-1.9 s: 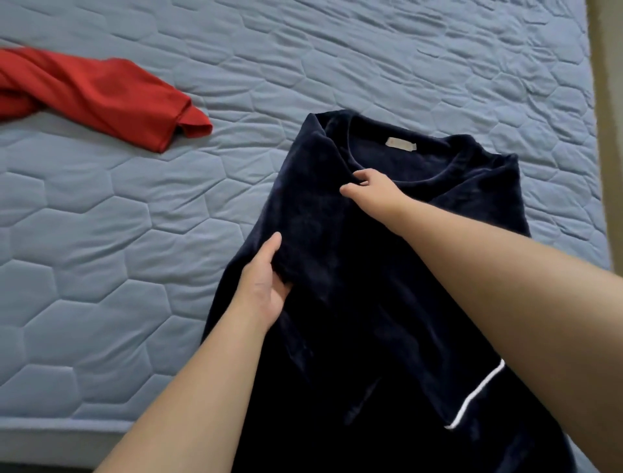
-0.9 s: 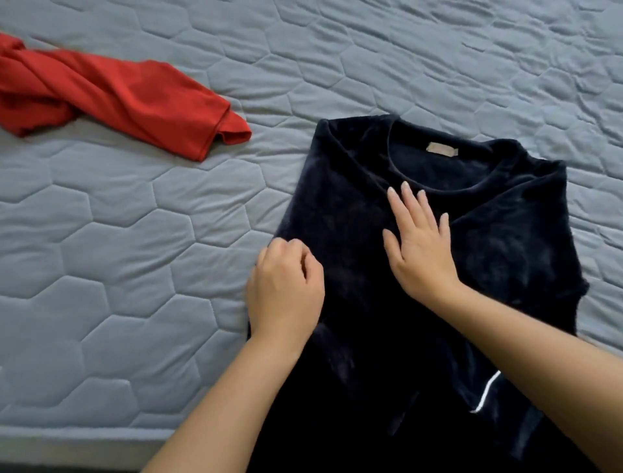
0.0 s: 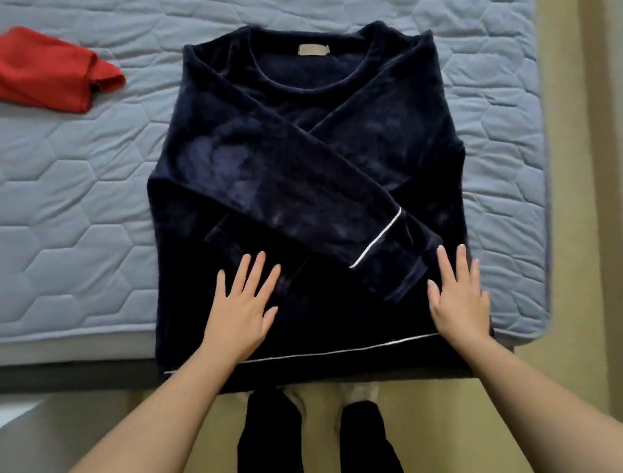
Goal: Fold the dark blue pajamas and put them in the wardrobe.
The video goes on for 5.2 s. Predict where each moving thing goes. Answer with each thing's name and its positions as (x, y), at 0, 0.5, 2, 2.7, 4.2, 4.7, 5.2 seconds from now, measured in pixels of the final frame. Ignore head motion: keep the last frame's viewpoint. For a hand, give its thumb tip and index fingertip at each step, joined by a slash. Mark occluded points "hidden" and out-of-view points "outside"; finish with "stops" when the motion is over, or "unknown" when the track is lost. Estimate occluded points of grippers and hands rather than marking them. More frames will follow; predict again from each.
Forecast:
dark blue pajama top: (316, 210) (318, 216) (306, 162) (302, 204) (307, 263) (302, 249) (302, 249)
left hand: (273, 311)/(271, 268) (207, 386)/(159, 376) (111, 108)/(98, 111) (168, 280)/(155, 277) (194, 165)/(192, 155) (269, 243)/(261, 205) (263, 290)/(264, 255)
right hand: (430, 282)/(442, 249) (462, 351)/(468, 339) (492, 104)/(511, 91) (444, 272)/(450, 273) (426, 171)/(428, 167) (352, 232)/(358, 194) (330, 295)/(329, 261)

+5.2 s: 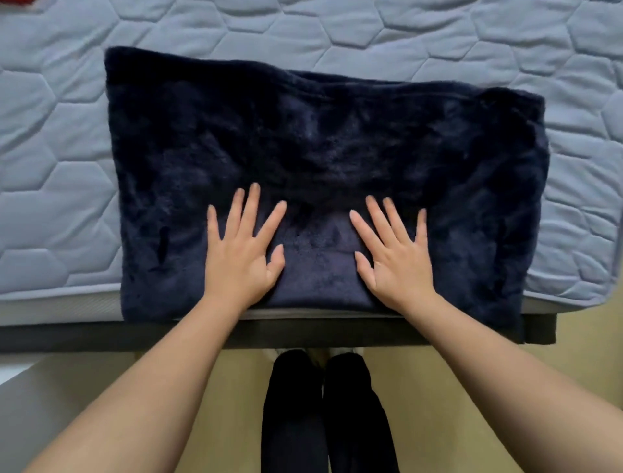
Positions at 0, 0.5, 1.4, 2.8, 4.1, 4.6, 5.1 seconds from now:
dark blue pajama top: (323, 190) (323, 190) (304, 188) (315, 167) (310, 171) (308, 199) (309, 181)
left hand: (277, 246)/(276, 204) (207, 271)/(195, 265) (231, 260)/(254, 253) (202, 91)/(206, 100) (245, 115)/(187, 57) (227, 198)/(237, 186) (199, 90)/(194, 77)
right hand: (356, 253)/(355, 213) (408, 200)/(430, 172) (346, 61)/(360, 61) (399, 148)/(384, 149) (320, 135)/(319, 76) (381, 186)/(360, 146) (340, 90)/(345, 87)

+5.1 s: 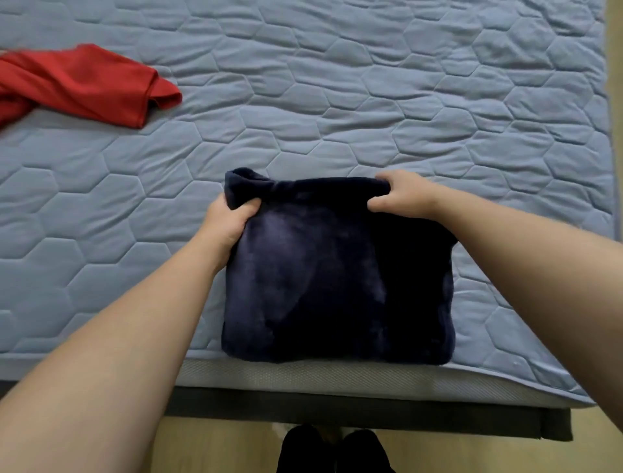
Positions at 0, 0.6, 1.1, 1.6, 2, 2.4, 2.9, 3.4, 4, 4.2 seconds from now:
dark blue pajama top: (339, 273) (335, 263) (335, 263) (340, 272) (313, 340) hidden hidden hidden hidden hidden
left hand: (258, 199)/(254, 188) (276, 216)/(246, 161) (294, 240)/(289, 200) (275, 268)/(266, 272) (7, 361)/(1, 292) unknown
right hand: (367, 204)/(370, 202) (386, 216)/(393, 165) (348, 252)/(344, 216) (410, 262)/(406, 255) (545, 341)/(570, 219) unknown

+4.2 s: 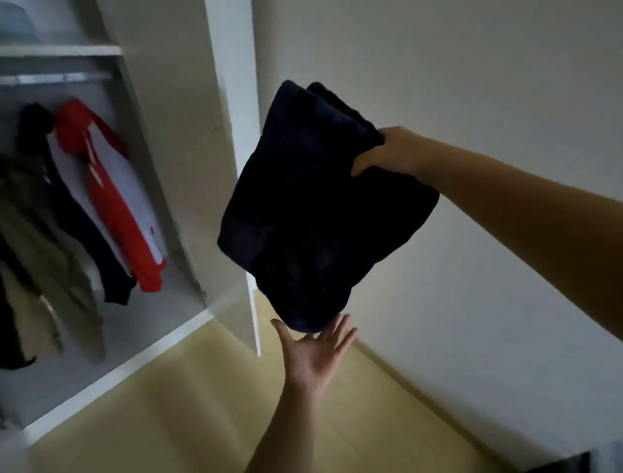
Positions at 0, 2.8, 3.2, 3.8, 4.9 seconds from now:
dark blue pajama top: (316, 205) outside outside outside outside
left hand: (279, 315)/(326, 314) outside unknown

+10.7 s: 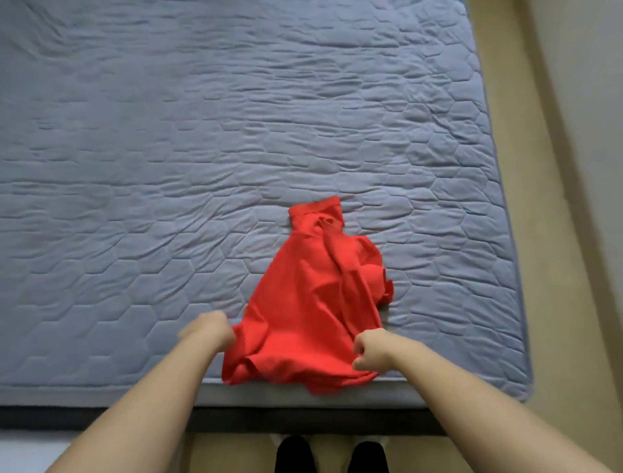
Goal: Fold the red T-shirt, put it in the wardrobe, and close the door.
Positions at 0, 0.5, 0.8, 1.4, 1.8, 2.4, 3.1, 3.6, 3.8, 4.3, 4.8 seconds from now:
red T-shirt: (311, 307) (328, 312) (339, 315) (325, 336) (321, 330) (317, 328) (312, 350) (276, 418) (260, 448) outside hidden
left hand: (227, 332)/(220, 328) (306, 275)/(312, 262) (323, 267)/(323, 264) (304, 286)/(296, 277) (283, 320)/(288, 289) (344, 327)/(347, 332) (305, 364)/(324, 342) (232, 421)/(247, 432) (171, 436)/(192, 448) unknown
right hand: (354, 360)/(356, 350) (376, 264)/(377, 261) (438, 322)/(456, 308) (402, 303)/(404, 295) (438, 329)/(434, 311) (394, 328)/(396, 330) (376, 356)/(345, 337) (308, 346)/(285, 334) (322, 342)/(299, 327) outside unknown

